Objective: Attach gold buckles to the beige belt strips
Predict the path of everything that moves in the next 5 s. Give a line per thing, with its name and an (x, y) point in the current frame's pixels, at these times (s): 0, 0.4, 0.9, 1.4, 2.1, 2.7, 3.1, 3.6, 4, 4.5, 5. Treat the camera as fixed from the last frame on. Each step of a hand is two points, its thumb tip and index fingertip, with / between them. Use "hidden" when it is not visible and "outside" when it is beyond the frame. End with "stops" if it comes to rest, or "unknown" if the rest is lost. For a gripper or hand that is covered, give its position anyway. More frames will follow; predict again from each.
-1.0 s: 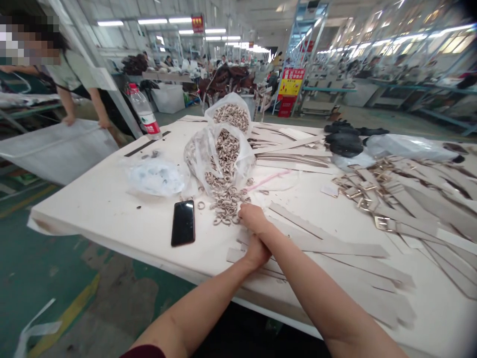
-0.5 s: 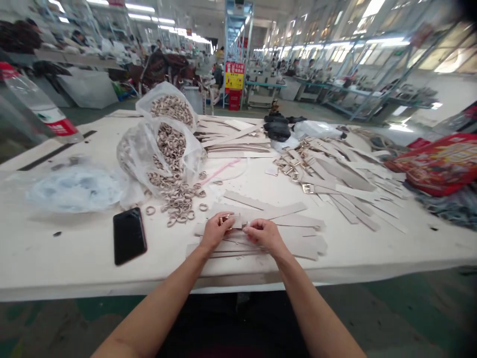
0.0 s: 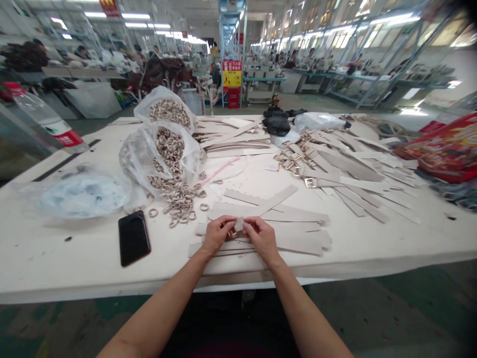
beige belt strip with gold buckle: (267, 206) (265, 206) (265, 207) (267, 205) (283, 207) (274, 314) (281, 336) (278, 328) (280, 321) (278, 322) (273, 338)
small beige keeper loop: (244, 223) (241, 222) (243, 227) (244, 228) (260, 216) (265, 318) (272, 338) (272, 327) (273, 322) (270, 314) (262, 324)
left hand: (235, 223)/(237, 220) (236, 227)/(239, 225) (236, 226)/(238, 223) (241, 227)/(241, 217) (254, 217)/(253, 213) (259, 317)/(256, 308) (265, 334)/(262, 320) (272, 329)/(268, 321) (272, 314)/(265, 303) (278, 335)/(278, 304) (261, 339)/(268, 321)
right hand: (246, 225)/(245, 223) (244, 223)/(238, 218) (248, 227)/(247, 227) (249, 226)/(248, 230) (262, 219)/(262, 213) (267, 329)/(263, 308) outside/(269, 337) (267, 341)/(262, 311) (274, 332)/(278, 334) (272, 319)/(277, 330) (271, 329)/(278, 342)

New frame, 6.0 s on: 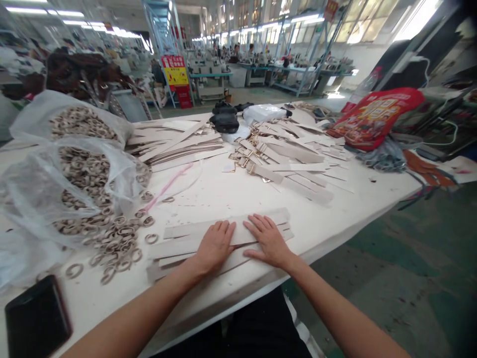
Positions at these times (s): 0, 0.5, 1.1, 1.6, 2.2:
bunch of plain beige belt strips: (224, 244) (227, 242) (202, 218) (202, 246) (209, 237)
left hand: (234, 246)/(235, 224) (229, 261)/(228, 218) (197, 222)/(197, 206) (212, 251)/(213, 226) (211, 246)/(214, 224)
right hand: (245, 254)/(243, 223) (246, 262)/(244, 222) (268, 218)/(274, 204) (275, 218)/(271, 207) (278, 204)/(273, 198)

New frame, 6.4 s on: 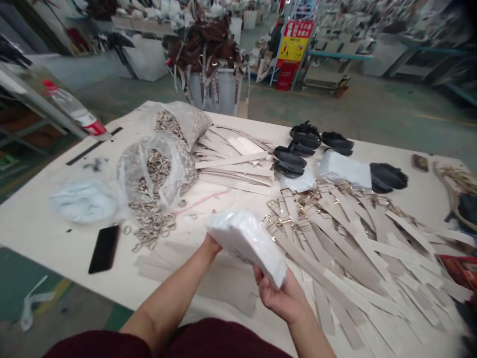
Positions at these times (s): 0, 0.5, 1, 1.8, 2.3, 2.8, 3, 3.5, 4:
plastic-wrapped white packet: (247, 244) (224, 247) (227, 245) (229, 243) (228, 251) (241, 241) (235, 230) (237, 226) (240, 230)
left hand: (220, 213)/(236, 217) (206, 231)/(200, 224) (222, 224)/(221, 221) (214, 274)/(221, 262) (217, 235)/(212, 230) (214, 243)/(216, 229) (212, 250)/(217, 241) (230, 239)/(233, 236) (231, 219)/(231, 207)
right hand: (268, 258)/(259, 255) (254, 262)/(252, 259) (245, 238)/(248, 241) (242, 270)/(238, 261) (244, 232)/(244, 234) unknown

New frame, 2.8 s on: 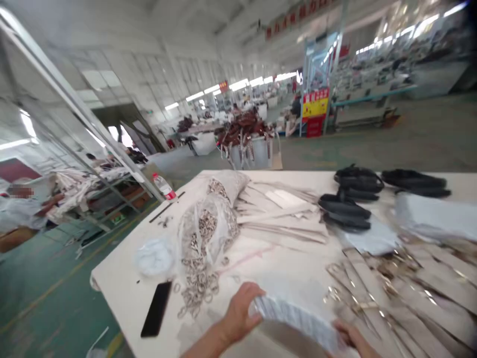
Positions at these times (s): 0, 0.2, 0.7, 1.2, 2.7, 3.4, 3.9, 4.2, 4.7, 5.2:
plastic-wrapped white packet: (294, 316) (284, 295) (287, 290) (291, 297) (287, 296) (287, 297) (287, 297) (289, 321) (284, 323) (281, 320)
left hand: (260, 311)/(261, 291) (259, 322)/(263, 309) (279, 309)/(283, 304) (278, 278)/(276, 262) (281, 272)/(277, 272) (282, 276)/(280, 271) (281, 272)/(284, 270) (265, 289)/(268, 288) (263, 288)/(265, 290) (265, 285)/(267, 284)

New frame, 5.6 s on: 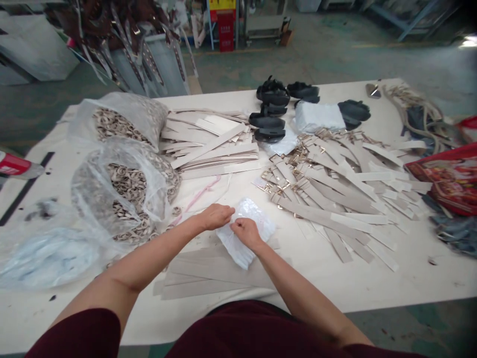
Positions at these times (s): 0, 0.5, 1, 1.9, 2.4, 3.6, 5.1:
plastic-wrapped white packet: (245, 232) (238, 235) (237, 233) (235, 231) (236, 233) (240, 236) (245, 230)
left hand: (229, 216)/(230, 217) (232, 260)/(228, 266) (229, 259)/(224, 259) (229, 247)/(230, 235) (223, 258)/(228, 242) (226, 259)/(220, 265) (219, 230)/(223, 218)
right hand: (234, 223)/(235, 231) (245, 256)/(247, 256) (234, 261)/(243, 256) (234, 247)/(232, 243) (246, 256)/(241, 254) (249, 251)/(255, 254) (236, 231)/(234, 231)

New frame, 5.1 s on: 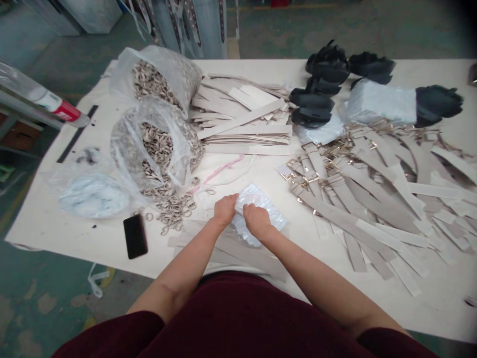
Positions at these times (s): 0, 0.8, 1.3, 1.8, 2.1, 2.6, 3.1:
plastic-wrapped white packet: (258, 213) (254, 217) (256, 222) (258, 218) (273, 220) (256, 212) (258, 213)
left hand: (232, 207)/(238, 197) (230, 203)/(238, 199) (244, 204)/(255, 202) (240, 195)/(246, 197) (257, 194)/(262, 190) (216, 197)/(222, 192) (264, 177)/(261, 182)
right hand: (250, 212)/(247, 211) (259, 222)/(260, 228) (257, 224)/(256, 224) (275, 226)/(269, 223) (261, 227)/(248, 219) (277, 220)/(275, 209) (286, 218)/(288, 233)

